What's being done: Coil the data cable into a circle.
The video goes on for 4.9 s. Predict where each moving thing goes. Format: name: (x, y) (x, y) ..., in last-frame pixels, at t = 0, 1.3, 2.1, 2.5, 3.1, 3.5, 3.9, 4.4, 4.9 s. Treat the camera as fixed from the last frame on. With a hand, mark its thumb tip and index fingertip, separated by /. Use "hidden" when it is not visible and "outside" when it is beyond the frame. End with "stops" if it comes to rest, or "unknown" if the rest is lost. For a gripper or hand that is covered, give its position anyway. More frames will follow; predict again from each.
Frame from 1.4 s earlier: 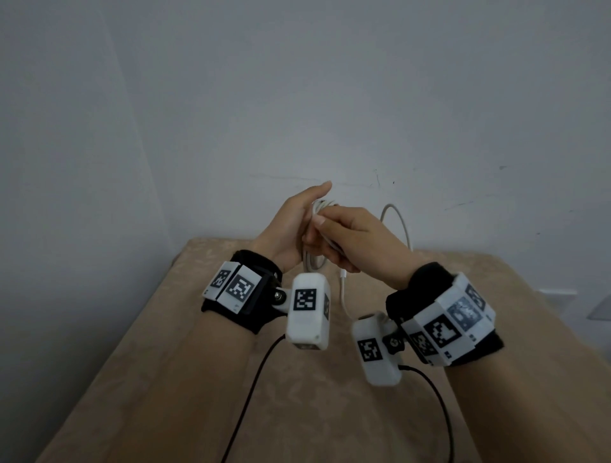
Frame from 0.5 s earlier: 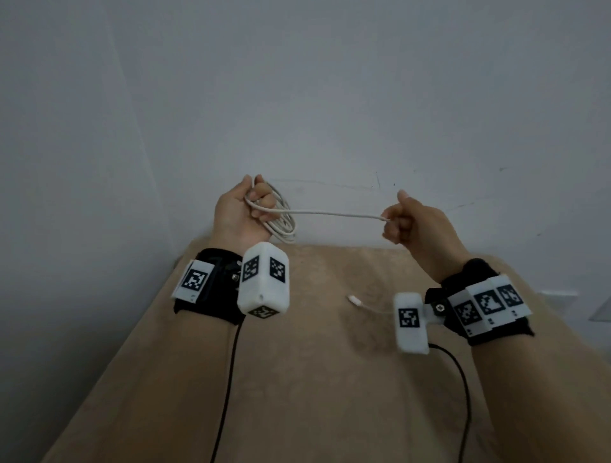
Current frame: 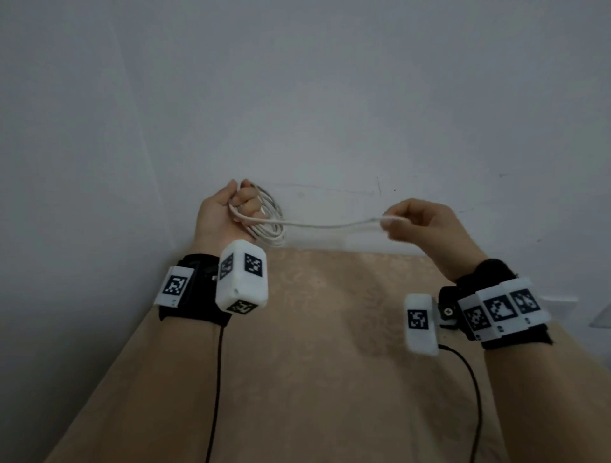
white data cable: (264, 214) (304, 211) (307, 216) (308, 210) (328, 217) (333, 224) (342, 230) (352, 240) (350, 257)
left hand: (241, 179)/(246, 186) (276, 181)/(288, 183) (273, 179)/(283, 193) (268, 177)/(279, 193) (292, 180)/(302, 196) (304, 185)/(312, 203) (317, 190)/(325, 207) (331, 200)/(335, 219) (338, 213)/(337, 235)
right hand: (384, 223)/(385, 222) (331, 252)/(340, 272) (372, 209)/(367, 243) (347, 224)/(333, 248) (367, 210)/(353, 219) (367, 213)/(345, 223) (376, 209)/(345, 215) (391, 202)/(364, 228) (372, 203)/(362, 237)

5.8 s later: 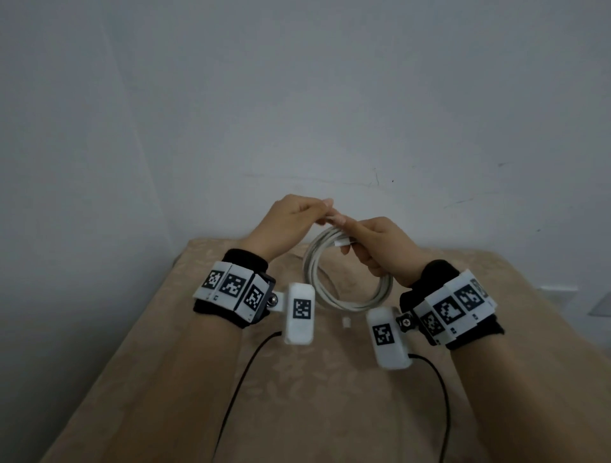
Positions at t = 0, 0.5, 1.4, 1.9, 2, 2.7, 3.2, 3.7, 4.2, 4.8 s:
white data cable: (347, 268) (353, 249) (322, 201) (300, 192) (300, 191) (313, 218) (335, 245) (344, 236) (338, 218) (343, 224)
left hand: (331, 199)/(342, 216) (331, 206)/(350, 227) (284, 174)/(290, 196) (261, 169)/(267, 191) (262, 169)/(268, 190) (287, 177)/(286, 202) (331, 195)/(322, 223) (327, 185)/(332, 217) (336, 195)/(339, 207) (331, 202)/(341, 210)
right hand: (336, 212)/(348, 251) (357, 190)/(357, 230) (379, 189)/(320, 211) (366, 189)/(333, 224) (377, 184)/(345, 217) (405, 201)/(398, 198) (410, 184)/(408, 188) (360, 176)/(347, 178) (319, 220)/(313, 218) (323, 227)/(307, 220)

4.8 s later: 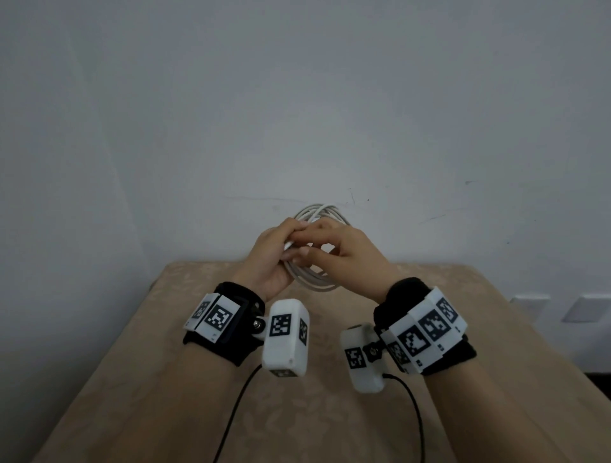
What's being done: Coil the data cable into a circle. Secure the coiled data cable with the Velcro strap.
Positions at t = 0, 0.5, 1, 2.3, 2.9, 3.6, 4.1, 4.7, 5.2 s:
black Velcro strap: hidden hidden hidden (342, 248) (331, 256) (321, 242) (310, 228) (318, 223) (328, 223)
left hand: (306, 225)/(315, 233) (305, 218)/(305, 228) (315, 230)/(316, 237) (320, 220)/(320, 234) (307, 203)/(326, 244) (311, 211)/(313, 240) (301, 207)/(312, 199) (298, 209)/(311, 203) (315, 215)/(325, 211)
right hand: (297, 251)/(282, 244) (369, 221)/(357, 225) (401, 296)/(402, 300) (338, 236)/(336, 242) (330, 236)/(321, 236) (325, 221)/(316, 221) (321, 220)/(316, 217) (322, 238)/(327, 234) (327, 227)/(332, 225)

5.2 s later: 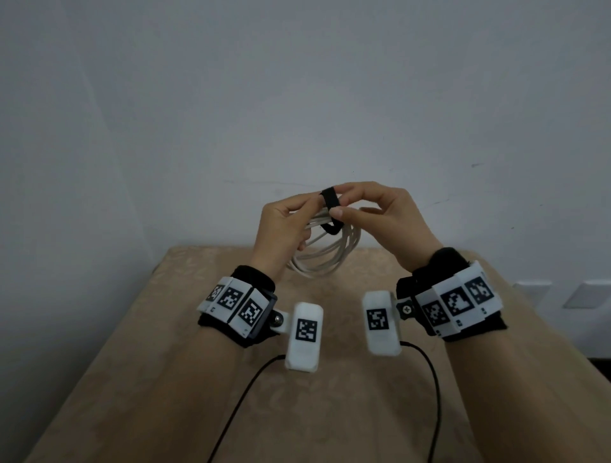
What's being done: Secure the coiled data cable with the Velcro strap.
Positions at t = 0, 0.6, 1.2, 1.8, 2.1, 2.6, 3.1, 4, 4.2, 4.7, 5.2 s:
white data cable: (323, 241) (330, 248) (331, 251) (335, 258) (331, 257) (330, 255) (332, 247) (315, 241) (312, 240) (314, 242) (328, 241)
black Velcro strap: (331, 204) (330, 212) (336, 196) (345, 199) (343, 202) (330, 208) (322, 206) (309, 213) (312, 211) (318, 204) (320, 203)
left hand: (317, 197)/(328, 193) (323, 196)/(340, 190) (333, 201)/(335, 185) (345, 220)/(350, 202) (343, 220)/(345, 231) (325, 213)/(324, 220) (313, 203)/(323, 204) (305, 200)/(298, 203) (307, 197)/(299, 200) (321, 201)/(313, 204) (318, 195)/(313, 199)
right hand: (330, 209)/(336, 206) (331, 215)/(331, 206) (331, 214)/(333, 176) (355, 192)/(350, 172) (354, 195)/(351, 183) (339, 204)/(347, 185) (335, 209)/(340, 192) (350, 191)/(340, 189) (330, 212)/(316, 222) (326, 212)/(307, 223) (328, 195)/(315, 202)

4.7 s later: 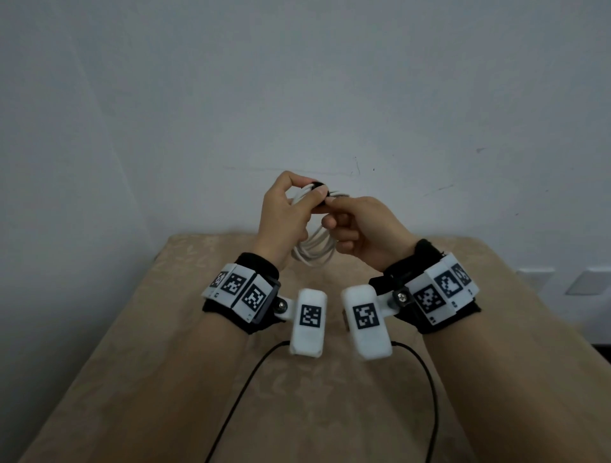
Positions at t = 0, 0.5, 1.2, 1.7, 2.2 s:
white data cable: (316, 228) (330, 227) (321, 240) (320, 244) (318, 267)
black Velcro strap: (320, 189) (321, 188) (319, 203) (311, 209) (321, 242)
left hand: (323, 187)/(314, 189) (319, 180)/(315, 185) (316, 189)/(323, 198) (308, 198)/(315, 203) (298, 244)/(302, 240)
right hand: (327, 198)/(308, 209) (329, 179)/(316, 187) (324, 188)/(307, 212) (335, 211)/(329, 226) (343, 252)/(349, 260)

